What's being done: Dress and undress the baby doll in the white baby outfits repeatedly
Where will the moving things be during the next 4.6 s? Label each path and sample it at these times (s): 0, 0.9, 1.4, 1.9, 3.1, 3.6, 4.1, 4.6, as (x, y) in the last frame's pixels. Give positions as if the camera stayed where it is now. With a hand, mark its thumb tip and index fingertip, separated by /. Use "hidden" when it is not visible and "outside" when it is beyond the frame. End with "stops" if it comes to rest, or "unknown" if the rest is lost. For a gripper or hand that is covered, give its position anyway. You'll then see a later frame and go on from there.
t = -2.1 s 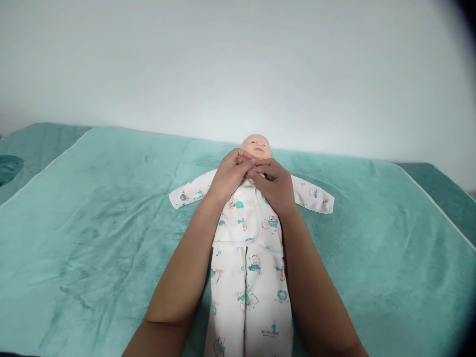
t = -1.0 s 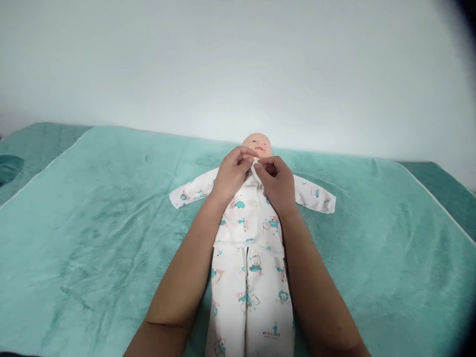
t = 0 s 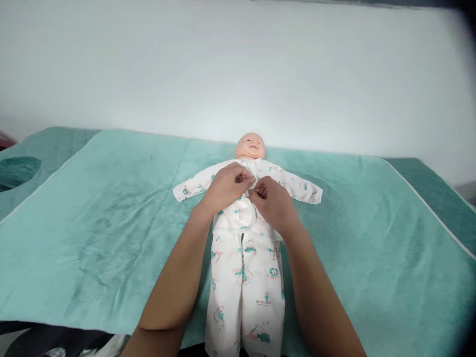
left hand: (252, 179)/(252, 183) (251, 176)/(248, 177) (251, 175)/(249, 178) (255, 174)/(252, 177) (249, 182)/(253, 177) (251, 179)/(251, 172) (249, 187)/(251, 189) (242, 201)/(243, 208)
right hand: (253, 191)/(259, 193) (251, 189)/(255, 186) (257, 184)/(258, 189) (257, 181)/(258, 183) (253, 182)/(258, 178) (254, 181)/(256, 180) (256, 179)/(262, 188) (252, 204)/(257, 203)

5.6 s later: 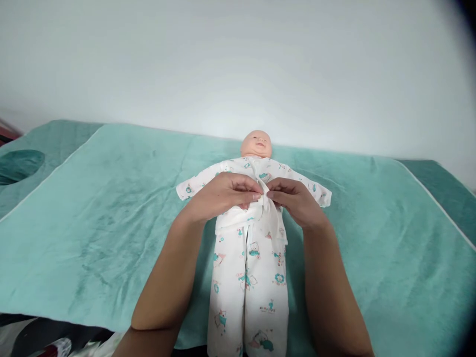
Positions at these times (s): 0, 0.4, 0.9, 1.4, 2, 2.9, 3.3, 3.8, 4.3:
left hand: (262, 197)/(264, 199) (262, 193)/(260, 188) (265, 197)/(264, 195) (267, 196)/(265, 191) (265, 193)/(264, 190) (250, 197)/(253, 192) (255, 195)/(257, 189) (248, 212)/(247, 213) (240, 236)/(244, 229)
right hand: (267, 194)/(265, 194) (269, 193)/(267, 190) (265, 195)/(268, 191) (266, 192)/(270, 191) (267, 200)/(267, 190) (255, 198)/(262, 191) (261, 198)/(263, 189) (262, 203)/(269, 201) (277, 240)/(267, 232)

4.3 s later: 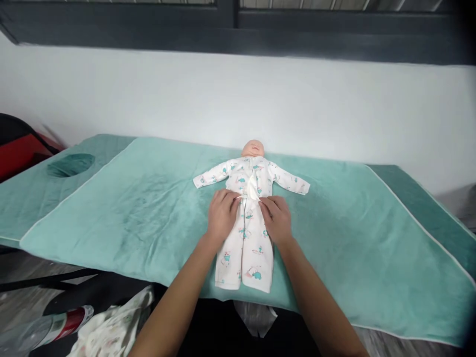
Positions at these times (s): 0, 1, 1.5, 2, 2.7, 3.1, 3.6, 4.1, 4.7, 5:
left hand: (239, 200)/(242, 198) (224, 207)/(219, 222) (196, 178)/(196, 178) (190, 175)/(188, 171) (224, 214)/(226, 209) (219, 230)/(221, 231) (223, 292)/(237, 279) (205, 271)/(213, 263) (239, 198)/(233, 188) (220, 220)/(219, 214)
right hand: (263, 204)/(258, 200) (301, 186)/(308, 186) (309, 181)/(312, 180) (310, 179)/(312, 177) (268, 216)/(269, 219) (264, 260)/(265, 249) (271, 299)/(267, 300) (285, 257)/(280, 258) (273, 190)/(277, 177) (273, 196)/(272, 189)

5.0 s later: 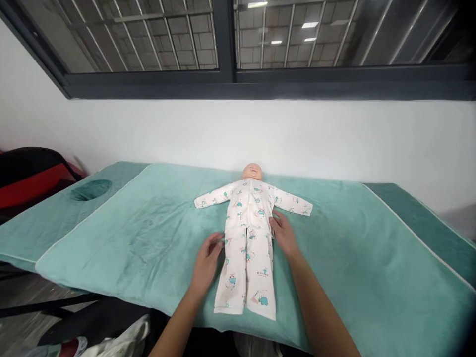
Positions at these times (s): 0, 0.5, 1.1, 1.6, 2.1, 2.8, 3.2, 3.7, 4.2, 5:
crumpled white baby outfit: (125, 342) (125, 342) (132, 265) (325, 206) (317, 234) stops
right hand: (270, 218)/(270, 211) (274, 238)/(271, 237) (234, 265)/(241, 225) (316, 224)/(326, 202) (290, 213)/(294, 193) (251, 184)/(253, 190) (257, 181)/(256, 186) (250, 193)/(254, 196) (252, 196)/(254, 201) (255, 193)/(254, 197)

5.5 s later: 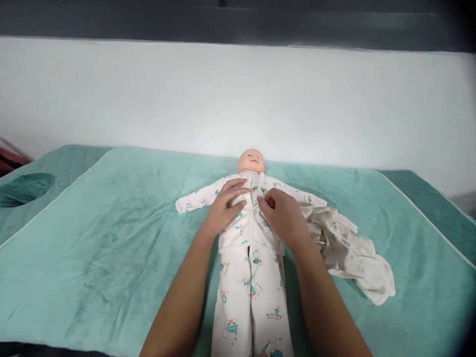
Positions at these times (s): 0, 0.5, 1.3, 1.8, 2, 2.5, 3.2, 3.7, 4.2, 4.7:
white baby shirt with teal print: (251, 213) (252, 203) (251, 211) (253, 210) (252, 210) (214, 205) (274, 192) (294, 212) (290, 203) (297, 201)
left hand: (246, 201)/(252, 192) (251, 217)/(255, 215) (250, 213)/(253, 212) (247, 212)/(250, 213) (243, 209)/(246, 210) (193, 201)/(192, 198) (221, 188)/(222, 185) (200, 190)/(206, 181) (215, 200)/(219, 182) (220, 197)/(216, 183)
right hand: (260, 199)/(269, 209) (255, 219)/(261, 227) (258, 210)/(258, 217) (260, 203)/(262, 207) (263, 201)/(267, 206) (294, 214)/(297, 206) (277, 191)/(286, 203) (312, 218)/(315, 210) (291, 226)/(289, 219) (223, 197)/(221, 194)

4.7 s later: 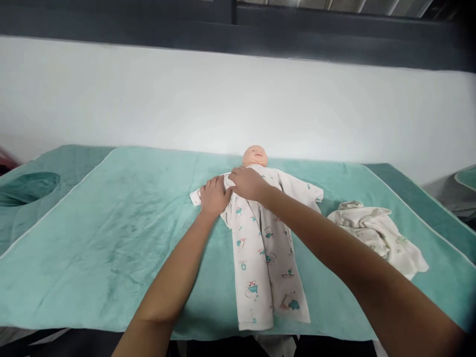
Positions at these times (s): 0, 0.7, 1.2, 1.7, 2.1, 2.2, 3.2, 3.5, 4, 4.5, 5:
baby doll: (255, 158) (254, 158) (268, 152) (267, 155) (265, 158) (265, 158) (260, 156) (254, 156) (250, 158) (245, 156) (240, 155)
white baby shirt with teal print: (297, 189) (294, 189) (232, 204) (239, 204) (228, 205) (229, 205) (294, 200) (294, 197) (295, 201) (290, 199) (287, 201)
left hand: (230, 188)/(225, 177) (232, 191)/(224, 179) (225, 194)/(222, 183) (225, 194)/(217, 186) (207, 184)/(205, 181) (206, 185)/(204, 182) (290, 187)/(286, 174) (277, 193)/(278, 174) (284, 186)/(284, 182) (277, 179)/(279, 176) (272, 178)/(276, 172)

